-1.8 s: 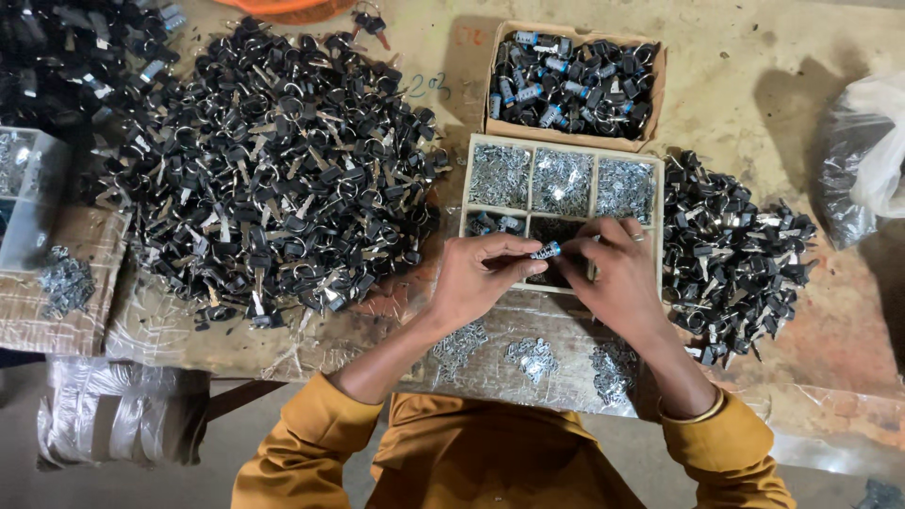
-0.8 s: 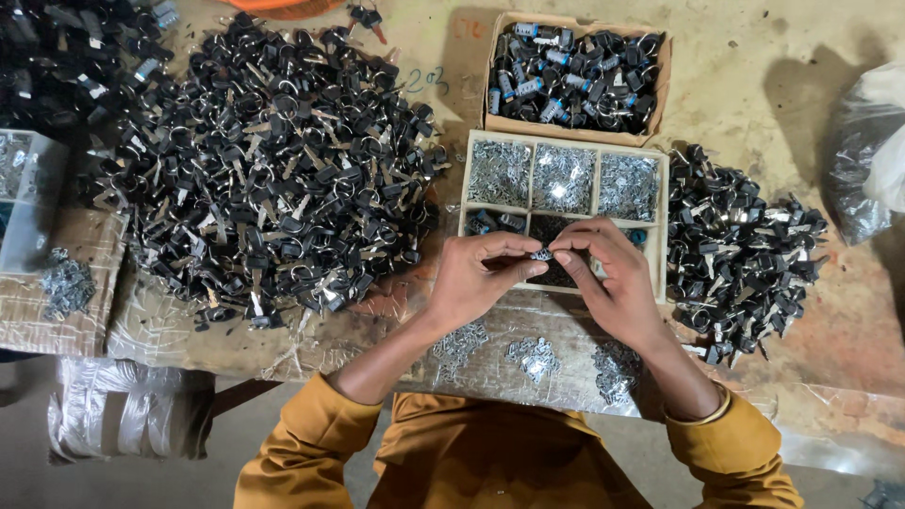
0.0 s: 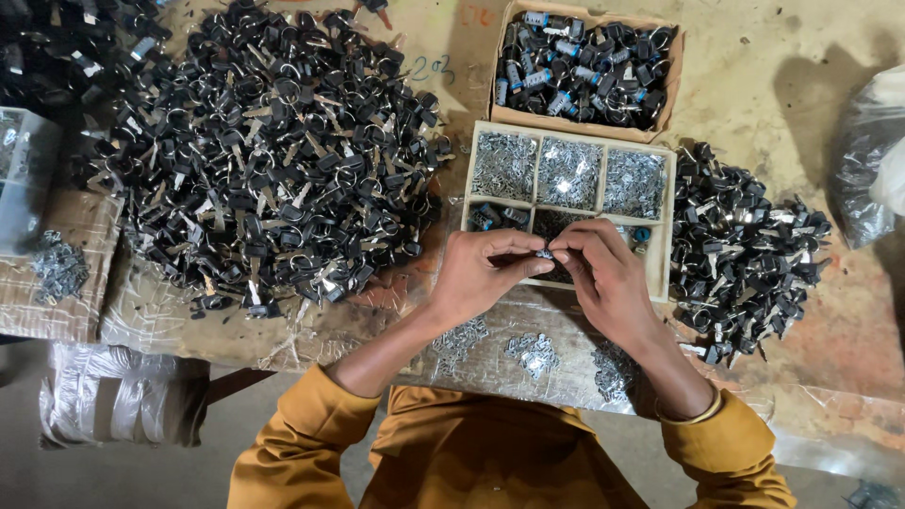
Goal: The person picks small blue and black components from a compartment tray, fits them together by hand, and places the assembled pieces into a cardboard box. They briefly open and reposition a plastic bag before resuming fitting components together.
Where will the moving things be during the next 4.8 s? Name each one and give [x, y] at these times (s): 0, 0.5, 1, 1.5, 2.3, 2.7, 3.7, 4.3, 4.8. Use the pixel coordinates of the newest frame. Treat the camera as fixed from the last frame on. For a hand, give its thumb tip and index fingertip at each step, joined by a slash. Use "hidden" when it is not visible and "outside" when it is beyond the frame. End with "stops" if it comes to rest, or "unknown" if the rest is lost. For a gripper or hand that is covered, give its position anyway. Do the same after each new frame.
right hand: [559, 254]/[559, 242] [563, 254]/[559, 239] [573, 244]/[583, 236] [564, 256]/[555, 247] [568, 260]/[567, 247] [575, 245]/[582, 240] [566, 262]/[569, 249] [572, 252]/[571, 238] [568, 264]/[562, 245]

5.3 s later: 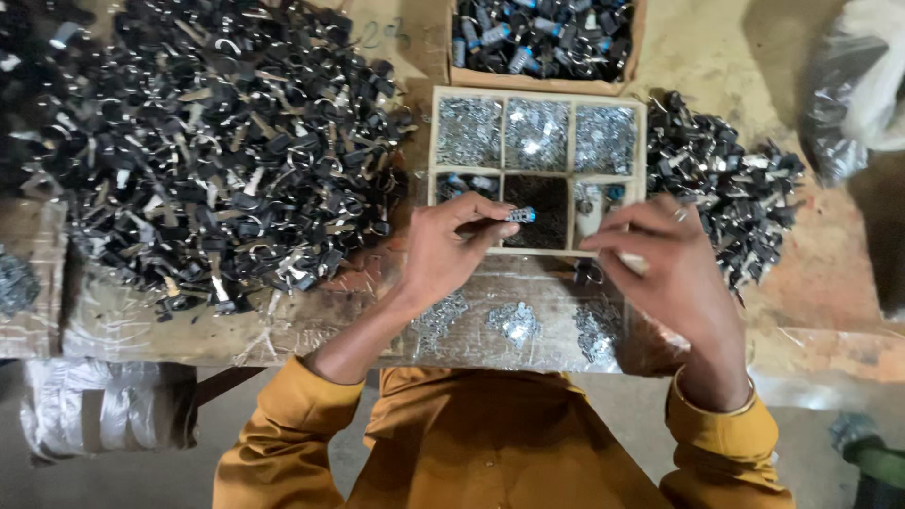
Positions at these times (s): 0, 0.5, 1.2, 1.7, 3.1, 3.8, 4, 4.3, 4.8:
small metal lock cylinder with blue band: [520, 215] [502, 283] [498, 369] [499, 366] [497, 368] [504, 374] [504, 375] [498, 371] [499, 369]
left hand: [510, 226]/[506, 213] [489, 296]/[484, 285] [492, 383]/[486, 364] [493, 379]/[485, 364] [491, 382]/[484, 367] [495, 389]/[493, 376] [497, 391]/[493, 378] [492, 386]/[486, 370] [493, 386]/[487, 368]
right hand: [601, 254]/[590, 245] [564, 351]/[580, 329] [556, 384]/[569, 344] [533, 374]/[529, 363] [535, 373]/[533, 365] [517, 386]/[531, 368] [517, 386]/[525, 367] [525, 389]/[524, 381] [509, 379]/[518, 370]

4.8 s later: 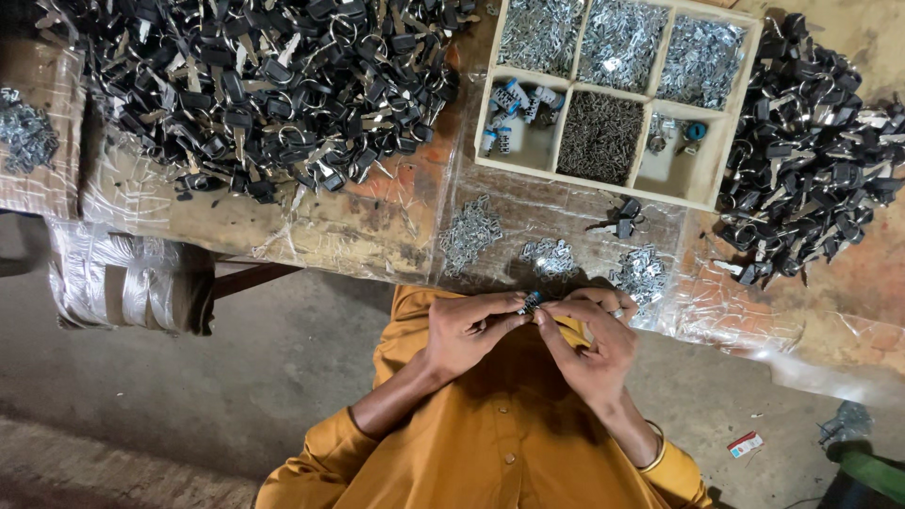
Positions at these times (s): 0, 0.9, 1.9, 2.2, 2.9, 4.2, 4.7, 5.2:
small metal lock cylinder with blue band: [530, 303] [521, 299] [521, 302] [499, 300] [464, 289] [527, 302] [521, 295] [519, 294]
left hand: [520, 319]/[518, 299] [514, 314]/[506, 298] [505, 317]/[508, 304] [495, 314]/[487, 302] [462, 306]/[450, 295] [516, 317]/[510, 302] [515, 311]/[506, 293] [513, 312]/[504, 295]
right hand: [542, 313]/[554, 304] [544, 319]/[557, 299] [529, 320]/[545, 304] [516, 306]/[525, 293] [491, 310]/[503, 276] [574, 308]/[581, 292] [582, 334]/[584, 318] [538, 316]/[542, 308]

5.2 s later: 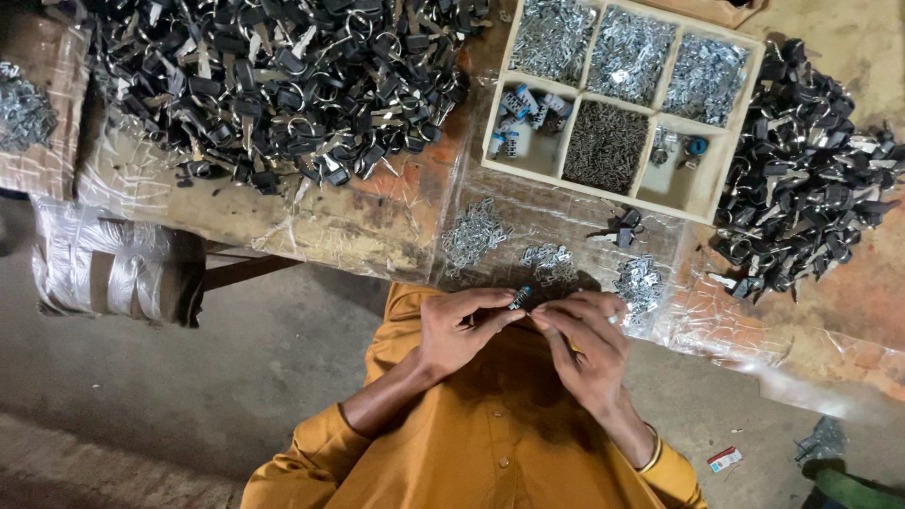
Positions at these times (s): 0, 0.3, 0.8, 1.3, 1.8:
small metal lock cylinder with blue band: [520, 297] [522, 301] [527, 328] [520, 321] [527, 324]
black-headed keys on a ring: [624, 229] [624, 229] [624, 229] [613, 278] [603, 326]
left hand: [514, 314]/[505, 297] [507, 318]/[507, 304] [524, 340]/[521, 319] [515, 319]/[474, 316] [518, 323]/[476, 321]
right hand: [539, 318]/[544, 310] [528, 318]/[544, 304] [539, 341]/[537, 312] [608, 268]/[619, 236] [585, 336]/[590, 318]

